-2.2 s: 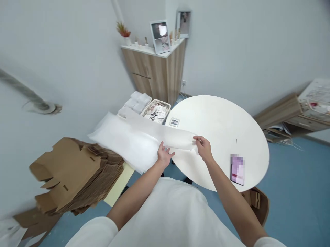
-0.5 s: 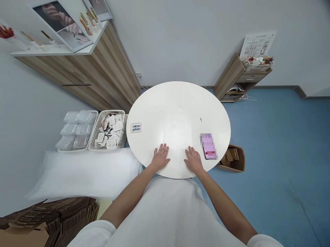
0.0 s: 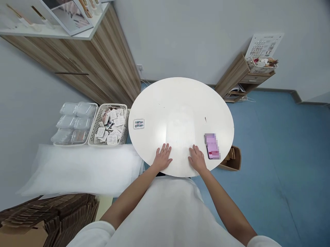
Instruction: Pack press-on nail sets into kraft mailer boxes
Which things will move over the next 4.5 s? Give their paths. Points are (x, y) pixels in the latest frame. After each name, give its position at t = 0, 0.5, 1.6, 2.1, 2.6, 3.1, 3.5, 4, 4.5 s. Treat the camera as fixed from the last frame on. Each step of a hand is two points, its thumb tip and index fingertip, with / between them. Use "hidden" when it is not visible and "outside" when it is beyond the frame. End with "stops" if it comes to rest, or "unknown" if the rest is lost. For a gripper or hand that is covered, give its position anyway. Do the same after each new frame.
clear case of press-on nails: (139, 124) (139, 124) (162, 131) (184, 151) (181, 151) stops
left hand: (171, 159)/(173, 148) (136, 132)/(131, 127) (155, 135)/(156, 131) (178, 154)/(178, 150) (176, 157)/(177, 153) (167, 167)/(168, 164) (168, 165)/(169, 166) (166, 151)/(167, 149) (174, 163)/(180, 157)
right hand: (191, 157)/(190, 149) (153, 137)/(151, 130) (168, 136)/(167, 132) (189, 154)/(189, 151) (186, 154)/(185, 152) (193, 173)/(192, 170) (193, 170)/(193, 172) (193, 151)/(193, 153) (200, 145)/(200, 143)

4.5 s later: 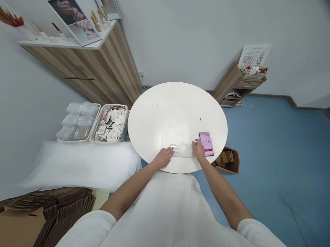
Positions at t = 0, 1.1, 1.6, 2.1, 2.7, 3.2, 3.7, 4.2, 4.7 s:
white foam wrap sheet: (176, 135) (174, 141) (172, 141) (172, 142) (174, 147) (174, 145) (176, 145) (174, 155) (173, 148)
left hand: (169, 160)/(175, 154) (171, 164)/(173, 160) (168, 152)/(169, 147) (170, 158)/(172, 149) (175, 162)/(175, 156) (167, 149)/(166, 148) (173, 157)/(176, 146) (173, 167)/(175, 158) (167, 148)/(167, 145)
right hand: (194, 142)/(194, 141) (177, 163)/(176, 159) (175, 148)/(176, 145) (177, 160)/(174, 150) (181, 163)/(179, 157) (183, 151)/(184, 147) (181, 157)/(181, 150) (179, 168)/(178, 159) (183, 147)/(183, 146)

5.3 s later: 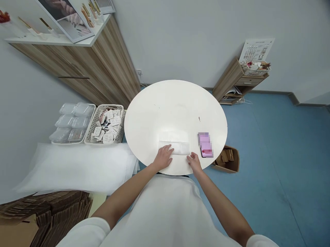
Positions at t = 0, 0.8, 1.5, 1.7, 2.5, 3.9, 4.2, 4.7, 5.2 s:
left hand: (171, 159)/(174, 150) (175, 164)/(179, 153) (177, 162)/(178, 152) (177, 166)/(179, 157) (173, 163)/(167, 156) (172, 162)/(175, 153) (174, 163)/(175, 156) (169, 156)/(171, 146) (167, 155)/(171, 146)
right hand: (189, 156)/(192, 152) (185, 147)/(186, 148) (177, 151)/(177, 150) (178, 151)/(176, 149) (179, 156)/(176, 146) (173, 149)/(173, 145) (172, 144)/(173, 146) (175, 146)/(174, 146) (174, 155)/(170, 145)

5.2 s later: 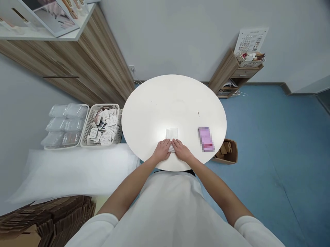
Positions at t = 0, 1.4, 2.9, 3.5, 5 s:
white foam wrap sheet: (172, 141) (174, 146) (140, 125) (135, 120) (135, 121)
left hand: (169, 152)/(173, 143) (168, 147)/(164, 144) (137, 134)/(134, 126) (135, 131)/(130, 123) (150, 162)/(148, 156)
right hand: (176, 151)/(171, 142) (181, 149)/(183, 145) (145, 130)/(145, 126) (141, 125)/(140, 121) (160, 155)/(159, 155)

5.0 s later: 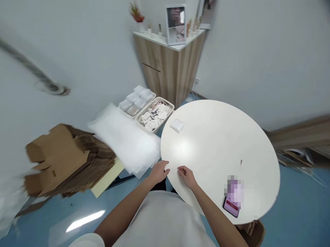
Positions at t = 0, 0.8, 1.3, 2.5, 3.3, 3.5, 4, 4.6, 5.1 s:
kraft mailer box blank: (58, 156) (58, 156) (61, 156) (88, 142) (203, 161) (202, 167) (205, 164) (203, 164) (200, 160)
left hand: (169, 169)/(170, 163) (65, 177)/(64, 171) (67, 178)/(64, 173) (79, 178)/(52, 169) (180, 164)/(179, 164) (182, 163)/(183, 160) (184, 160)/(184, 152) (182, 172)/(189, 174) (182, 171)/(186, 175)
right hand: (180, 171)/(178, 169) (88, 163)/(83, 154) (83, 151)/(86, 152) (98, 148)/(104, 141) (230, 188)/(230, 178) (222, 189)/(222, 180) (211, 190)/(218, 185) (222, 173)/(227, 169) (217, 163)/(216, 158)

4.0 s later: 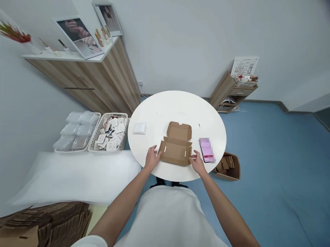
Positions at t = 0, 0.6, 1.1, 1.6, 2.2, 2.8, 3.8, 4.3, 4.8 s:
kraft mailer box blank: (177, 144) (176, 145) (173, 144) (174, 143) (172, 144) (171, 145) stops
left hand: (160, 153)/(157, 147) (164, 163)/(170, 160) (164, 163)/(169, 164) (169, 159)/(172, 146) (171, 162)/(170, 142) (157, 160)/(152, 151) (158, 155)/(157, 153) (161, 154)/(157, 149) (167, 165)/(166, 146)
right hand: (190, 159)/(194, 151) (191, 142)/(193, 136) (185, 137)/(183, 135) (187, 141)/(182, 139) (178, 164)/(174, 144) (178, 161)/(173, 145) (174, 167)/(169, 146) stops

